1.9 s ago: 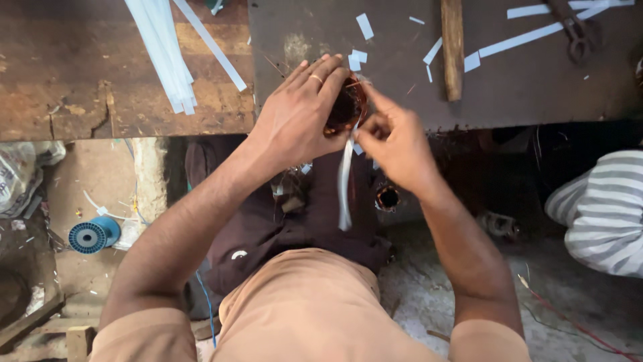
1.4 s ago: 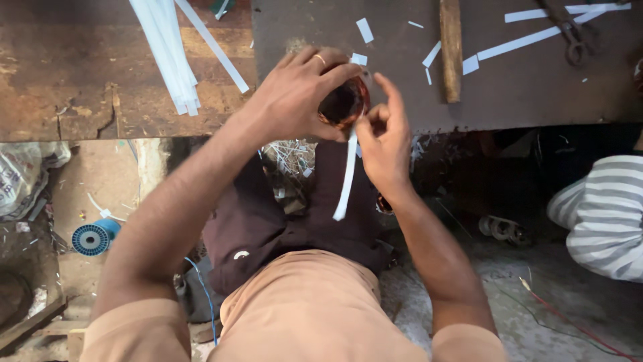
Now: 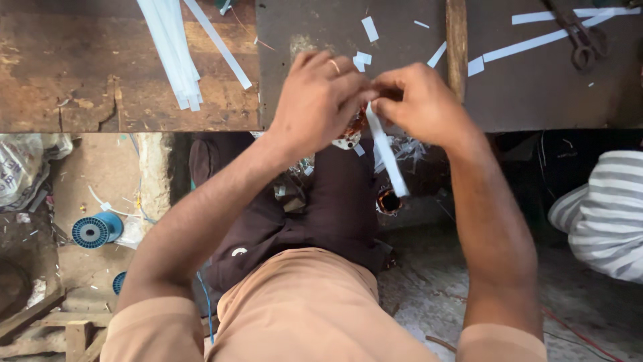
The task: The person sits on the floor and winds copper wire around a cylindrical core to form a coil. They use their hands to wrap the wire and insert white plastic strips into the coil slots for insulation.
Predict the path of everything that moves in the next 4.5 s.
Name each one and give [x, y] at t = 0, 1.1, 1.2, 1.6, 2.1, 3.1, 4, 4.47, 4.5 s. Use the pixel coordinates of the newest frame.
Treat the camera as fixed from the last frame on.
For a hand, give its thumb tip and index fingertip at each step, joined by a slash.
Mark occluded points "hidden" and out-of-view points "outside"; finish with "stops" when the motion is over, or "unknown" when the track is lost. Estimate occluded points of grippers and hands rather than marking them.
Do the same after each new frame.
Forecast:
copper-wound stator with square metal core: [347, 116] [340, 105] [335, 104] [332, 100] [333, 100] [339, 112] [334, 105] [327, 94] [328, 96]
white plastic insulation strip: [386, 151] [331, 161] [335, 160] [362, 141] [371, 150] [354, 144] hidden hidden hidden
left hand: [369, 96]/[365, 85] [327, 147]/[361, 73] [334, 151]/[355, 69] [322, 143]/[332, 59] [326, 144]/[332, 60] [336, 145]/[363, 70] [359, 76]/[348, 72] [327, 135]/[337, 50] [322, 147]/[339, 60]
right hand: [375, 105]/[368, 96] [353, 133]/[368, 85] [355, 124]/[372, 76] [363, 103]/[362, 91] [365, 103]/[363, 89] [358, 140]/[364, 94] [359, 101]/[360, 84] [359, 106]/[359, 92] [359, 106]/[359, 92]

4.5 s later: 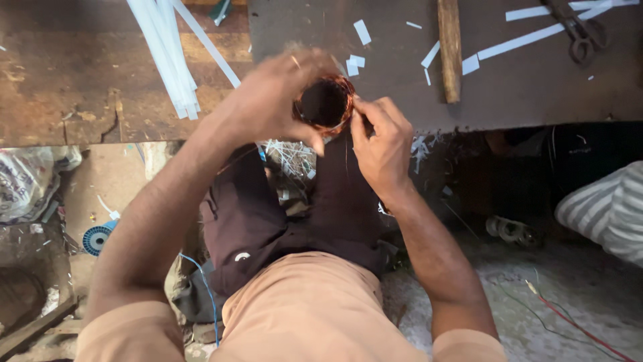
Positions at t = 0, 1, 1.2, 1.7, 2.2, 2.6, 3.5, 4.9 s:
copper-wound stator with square metal core: [325, 103] [326, 109] [326, 107] [330, 108] [330, 108] [332, 114] [316, 108] [329, 100]
left hand: [320, 153]/[334, 66] [333, 142]/[321, 71] [332, 144]/[321, 70] [333, 148]/[322, 69] [336, 150]/[324, 71] [348, 143]/[334, 76] [253, 152]/[240, 140] [310, 165]/[316, 157]
right hand: [356, 111]/[355, 97] [359, 113]/[354, 95] [359, 100]/[353, 89] [374, 113]/[370, 100] [364, 130]/[354, 115] [367, 133]/[358, 122] [266, 116]/[304, 12] [326, 146]/[341, 123]

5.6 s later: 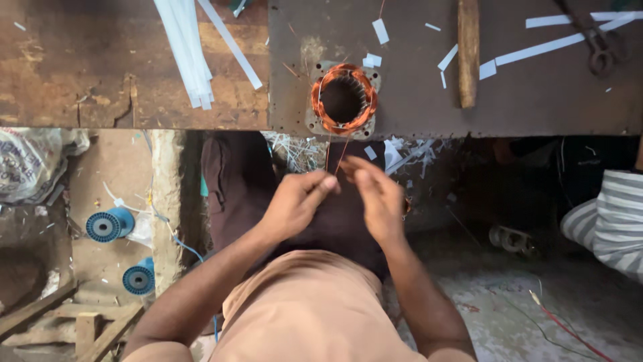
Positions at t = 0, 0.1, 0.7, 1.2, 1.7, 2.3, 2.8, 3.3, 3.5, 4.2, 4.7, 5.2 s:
left hand: [332, 183]/[332, 191] [337, 194]/[334, 196] [338, 159]/[344, 168] [335, 168]/[342, 154] [351, 158]/[356, 151] [327, 180]/[349, 161] [342, 163]/[347, 157] [295, 161]/[296, 141] [341, 176]/[341, 153] [341, 183]/[347, 189] [315, 140]/[335, 147] [342, 190]/[346, 184]
right hand: [361, 172]/[351, 159] [335, 174]/[324, 162] [347, 191]/[348, 187] [347, 200]/[351, 195] [339, 161]/[347, 171] [356, 179]/[355, 175] [384, 144]/[386, 127] [372, 152]/[373, 139] [338, 131]/[345, 117] [359, 170]/[351, 159] [324, 197]/[326, 192] [337, 174]/[338, 166]

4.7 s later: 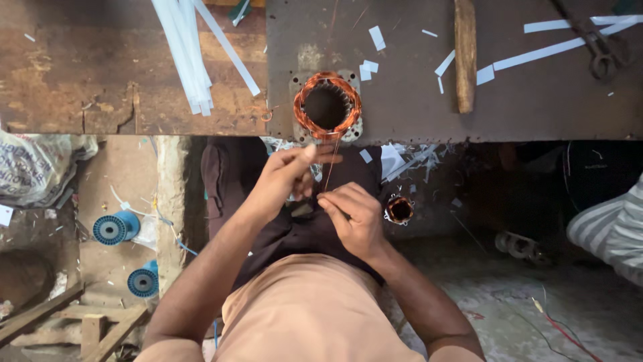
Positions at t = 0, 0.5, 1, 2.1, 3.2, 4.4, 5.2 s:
copper-wound stator with square metal core: [328, 106] [328, 106] [328, 106] [328, 106] [321, 92] [316, 95] [316, 95]
left hand: [313, 146]/[334, 152] [341, 195]/[345, 189] [334, 169]/[339, 162] [321, 171]/[341, 162] [295, 142]/[325, 147] [318, 159]/[323, 152] [298, 175]/[319, 157]
right hand: [322, 202]/[324, 197] [335, 179]/[336, 171] [392, 165]/[394, 163] [370, 162]/[362, 154] [382, 126]/[384, 118] [372, 146]/[374, 142] [325, 180]/[324, 175]

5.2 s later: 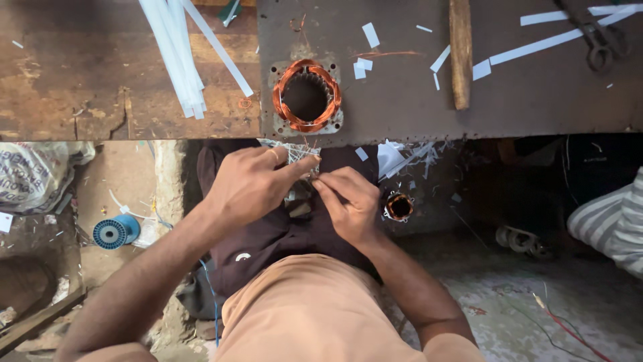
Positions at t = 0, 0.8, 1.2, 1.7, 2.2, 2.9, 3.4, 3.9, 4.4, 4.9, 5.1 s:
left hand: [291, 177]/[312, 158] [301, 161]/[278, 123] [323, 163]/[333, 154] [294, 159]/[311, 169] [297, 164]/[301, 152] [314, 163]/[321, 150] [302, 174]/[322, 154] [311, 168]/[323, 156] [291, 87]/[273, 75] [280, 92]/[280, 80] [291, 88]/[279, 83]
right hand: [319, 182]/[318, 176] [358, 106]/[353, 77] [328, 119]/[333, 103] [341, 192]/[334, 182] [337, 190]/[337, 185] [338, 187]/[334, 189] [333, 174]/[333, 166] [360, 144]/[360, 144] [315, 76]/[324, 73] stops

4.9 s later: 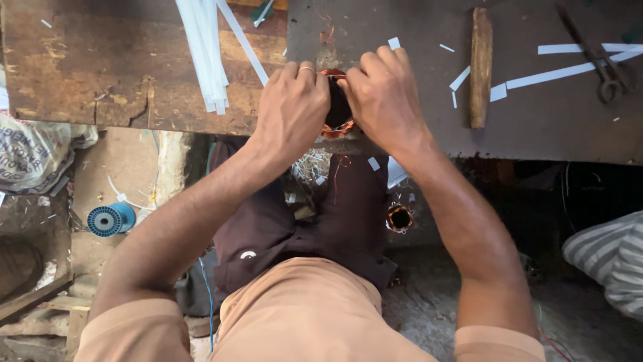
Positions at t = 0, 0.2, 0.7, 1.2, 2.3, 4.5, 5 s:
copper-wound stator with square metal core: [336, 103] [334, 104] [328, 104] [355, 150] [410, 220] [382, 229] [380, 231]
left hand: [308, 96]/[309, 84] [319, 92]/[308, 87] [277, 72]/[274, 80] [326, 238]/[318, 228] [370, 180]/[367, 176] unknown
right hand: [339, 82]/[353, 82] [340, 84]/[356, 85] [336, 100]/[359, 63] [372, 148]/[390, 119] [423, 222]/[428, 223] [395, 225]/[397, 224] [394, 228]/[395, 227]

